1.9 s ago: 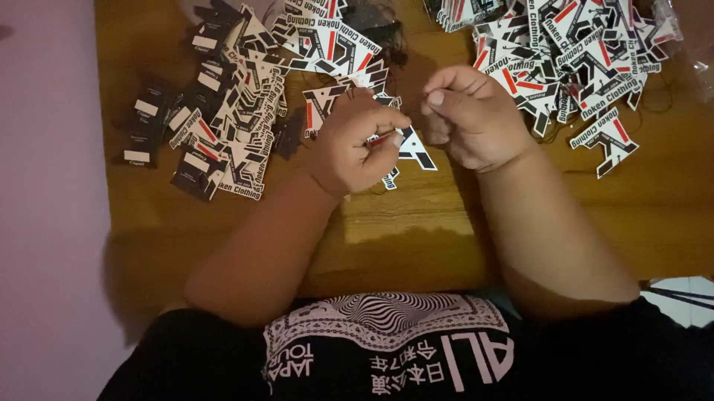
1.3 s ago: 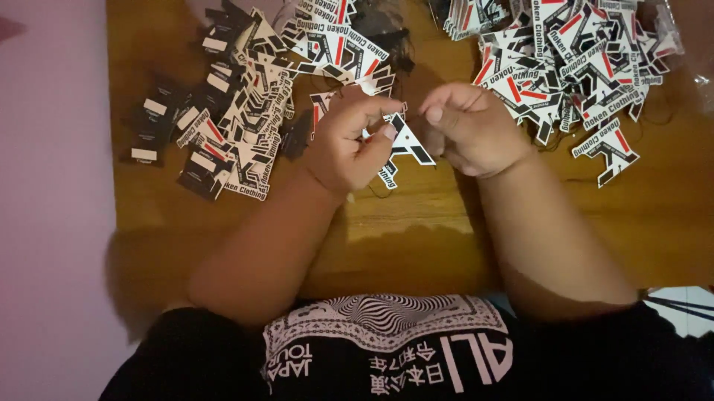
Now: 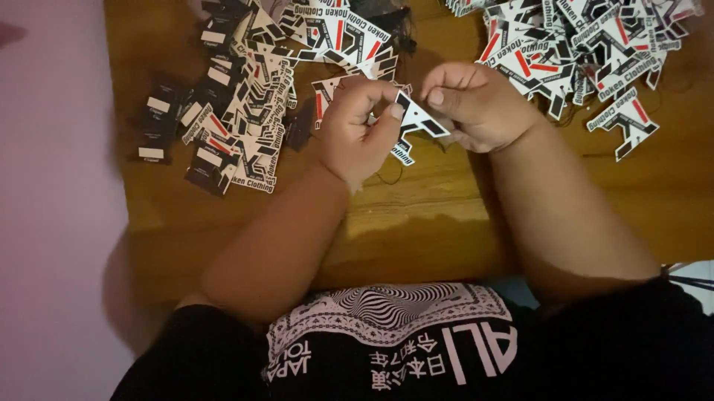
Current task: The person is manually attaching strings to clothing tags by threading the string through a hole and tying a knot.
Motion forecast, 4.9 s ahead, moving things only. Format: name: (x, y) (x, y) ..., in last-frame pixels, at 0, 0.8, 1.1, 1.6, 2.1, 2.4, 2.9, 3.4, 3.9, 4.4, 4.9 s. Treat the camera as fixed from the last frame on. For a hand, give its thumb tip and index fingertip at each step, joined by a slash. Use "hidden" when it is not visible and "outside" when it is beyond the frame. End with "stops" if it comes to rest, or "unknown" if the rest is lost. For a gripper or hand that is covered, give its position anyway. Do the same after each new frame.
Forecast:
K-shaped clothing tag: (411, 123) (415, 133) (416, 133) (414, 130) (406, 105) (415, 120) (434, 116) (457, 106) (419, 115) (426, 125) (412, 109)
thin black string: (416, 96) (421, 101) (415, 108) (412, 101) (410, 106) (414, 92) (447, 75) (477, 60) (478, 47) (486, 41) (460, 44)
left hand: (393, 110)/(396, 97) (397, 116)/(396, 119) (399, 119)/(397, 118) (401, 106)/(403, 104) (403, 99)/(398, 100) (403, 112)/(393, 114) (416, 119)/(398, 79) (429, 135)/(402, 90) (412, 116)/(409, 119) (420, 127)/(414, 135) (406, 108)/(415, 98)
right hand: (430, 95)/(427, 103) (437, 97)/(429, 95) (421, 115)/(413, 114) (420, 123)/(413, 124) (398, 117)/(403, 100) (421, 82)/(424, 94) (451, 48)/(453, 64) (498, 23)/(492, 48) (495, 32)/(493, 38) (504, 22)/(502, 39) (466, 47)/(470, 50)

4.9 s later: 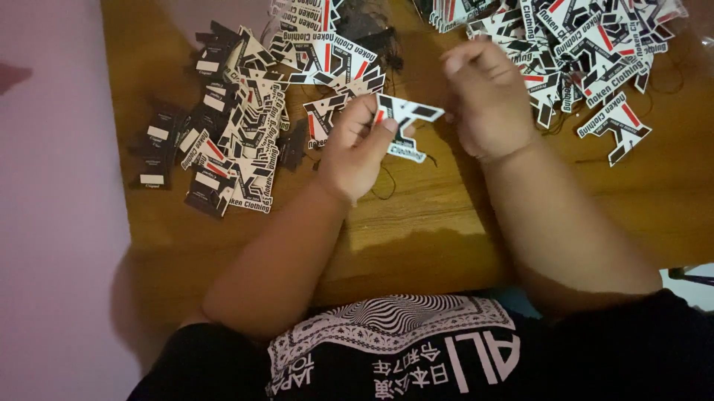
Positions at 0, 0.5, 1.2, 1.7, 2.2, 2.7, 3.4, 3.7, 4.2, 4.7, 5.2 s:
K-shaped clothing tag: (399, 125) (378, 110) (374, 109) (375, 116) (388, 129) (380, 121) (391, 129) (389, 128) (398, 131) (399, 133) (385, 116)
thin black string: (443, 60) (392, 113) (392, 120) (388, 126) (408, 99) (403, 112) (412, 114) (406, 111) stops
left hand: (394, 124)/(402, 114) (370, 107)/(371, 103) (376, 100)/(375, 107) (380, 103)/(378, 108) (389, 123)/(385, 125) (390, 116)/(385, 112) (412, 132)/(398, 113) (408, 129)/(390, 106) (405, 132)/(400, 112) (413, 131)/(410, 114) (376, 108)/(388, 97)
right hand: (449, 62)/(453, 65) (393, 120)/(390, 110) (396, 123)/(393, 117) (392, 131)/(387, 131) (416, 95)/(414, 86) (412, 99)/(411, 96) (414, 108)/(417, 114) (411, 107)/(414, 111) (408, 112)/(414, 121) (406, 112)/(412, 126) (405, 118)/(408, 125)

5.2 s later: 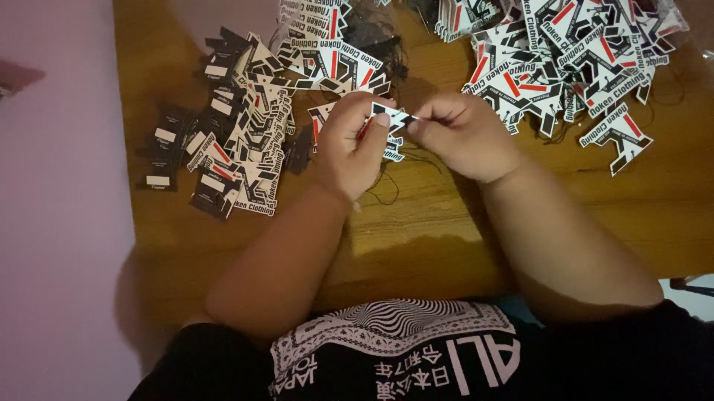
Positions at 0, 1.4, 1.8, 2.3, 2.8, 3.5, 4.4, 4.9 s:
K-shaped clothing tag: (389, 123) (370, 117) (370, 117) (375, 124) (384, 103) (411, 140) (403, 132) (392, 132)
thin black string: hidden (383, 170) (390, 159) (390, 148) (402, 116) (420, 114) (421, 103) (417, 108)
left hand: (381, 114)/(393, 104) (368, 127)/(359, 92) (369, 127)/(361, 108) (385, 118)/(371, 109) (370, 109)/(361, 89) (393, 138)/(391, 129) (389, 147)/(398, 111) (377, 130)/(380, 111)
right hand: (409, 125)/(412, 132) (389, 171)/(384, 131) (394, 154)/(398, 145) (392, 149)/(397, 141) (405, 113)/(412, 125) (427, 97)/(435, 100) (432, 100)/(435, 92) (429, 109)/(432, 104)

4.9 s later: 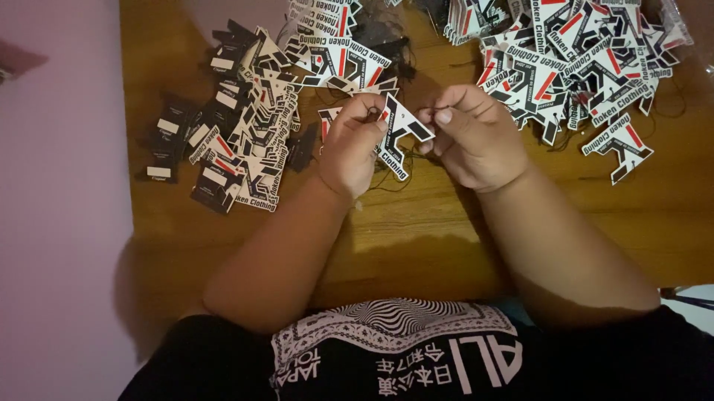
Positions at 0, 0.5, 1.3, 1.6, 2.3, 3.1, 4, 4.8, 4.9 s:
K-shaped clothing tag: (398, 133) (409, 137) (414, 141) (408, 128) (415, 139) (413, 140) (406, 127) stops
thin black string: (425, 110) (423, 115) (422, 120) (423, 107) (423, 116) (418, 114) (420, 113) (418, 115) (414, 122)
left hand: (383, 130)/(387, 111) (396, 134)/(399, 120) (399, 136)/(402, 125) (394, 126)/(397, 118) (402, 135)/(406, 127) (397, 138)/(400, 126) (390, 125)/(392, 116) stops
right hand: (437, 111)/(440, 106) (428, 119)/(440, 104) (421, 134)/(434, 120) (430, 111)/(429, 90) (433, 116)/(427, 106) (432, 118)/(428, 101) (427, 113)/(417, 107) (415, 121)/(414, 119) (403, 132)/(409, 120)

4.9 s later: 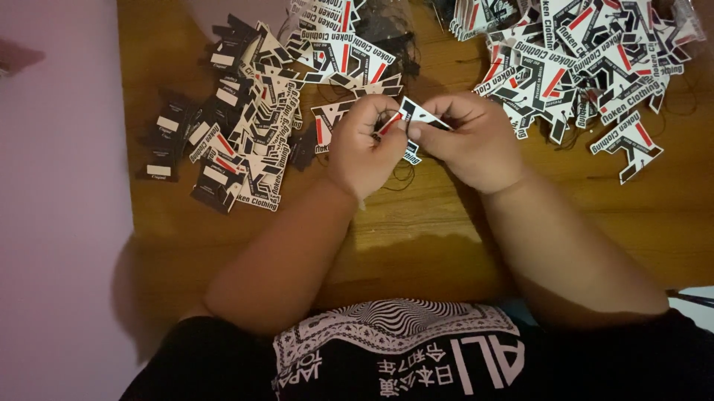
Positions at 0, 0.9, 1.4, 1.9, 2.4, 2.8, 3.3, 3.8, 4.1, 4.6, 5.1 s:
K-shaped clothing tag: (413, 121) (413, 139) (389, 115) (354, 85) (384, 104) (401, 134) (402, 119) (405, 112) (397, 108) (407, 132) (390, 114)
thin black string: (418, 120) (490, 59) (469, 62) (462, 71) (455, 80) (450, 87) (431, 106) (432, 100) (410, 122) (427, 111) (403, 116)
left hand: (398, 125)/(400, 115) (400, 134)/(402, 124) (376, 113)/(377, 107) (330, 86)/(332, 86) (377, 109)/(370, 100) (395, 134)/(392, 123) (397, 122)/(378, 118) (393, 120)/(383, 114) (392, 113)/(380, 108) (411, 138)/(402, 121) (390, 114)/(380, 105)
right hand: (407, 130)/(413, 118) (516, 48)/(511, 52) (487, 62)/(484, 69) (439, 106)/(436, 111) (448, 133)/(435, 144) (461, 81)/(458, 86) (435, 99)/(435, 106) (435, 96)/(431, 105) (410, 129)/(415, 115) (434, 99)/(439, 94) (407, 138)/(406, 136)

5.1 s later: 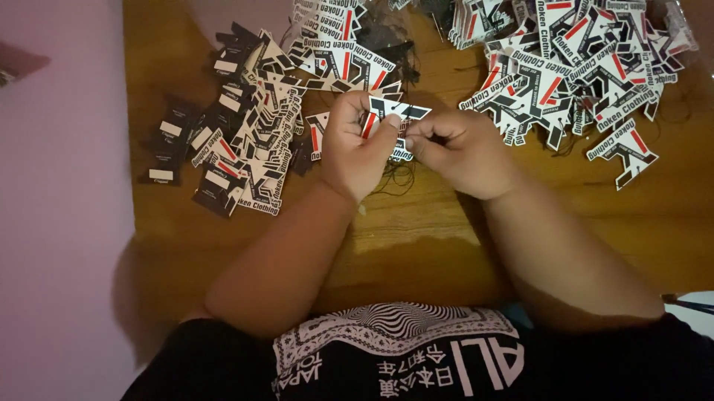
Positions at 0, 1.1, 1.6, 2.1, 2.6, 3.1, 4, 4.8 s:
K-shaped clothing tag: (393, 121) (389, 122) (391, 132) (404, 115) (501, 93) stops
K-shaped clothing tag: hidden hidden hidden hidden (384, 120) (384, 120) (376, 116) (347, 105)
thin black string: (404, 123) (411, 125) (417, 129) (436, 120) hidden hidden hidden hidden
thin black string: hidden hidden hidden hidden hidden (399, 175) (406, 152) (414, 124)
left hand: (391, 120)/(381, 111) (393, 127)/(384, 120) (405, 130)/(390, 127) (362, 105)/(369, 112) (398, 126)/(398, 126) (388, 132)/(364, 98) (392, 115)/(386, 97) (353, 85)/(376, 87)
right hand: (408, 144)/(406, 141) (417, 130)/(416, 134) (422, 123)/(415, 128) (441, 116)/(437, 120) (588, 52)/(531, 53) (406, 164)/(406, 137) (405, 145)/(409, 141) (436, 117)/(433, 113)

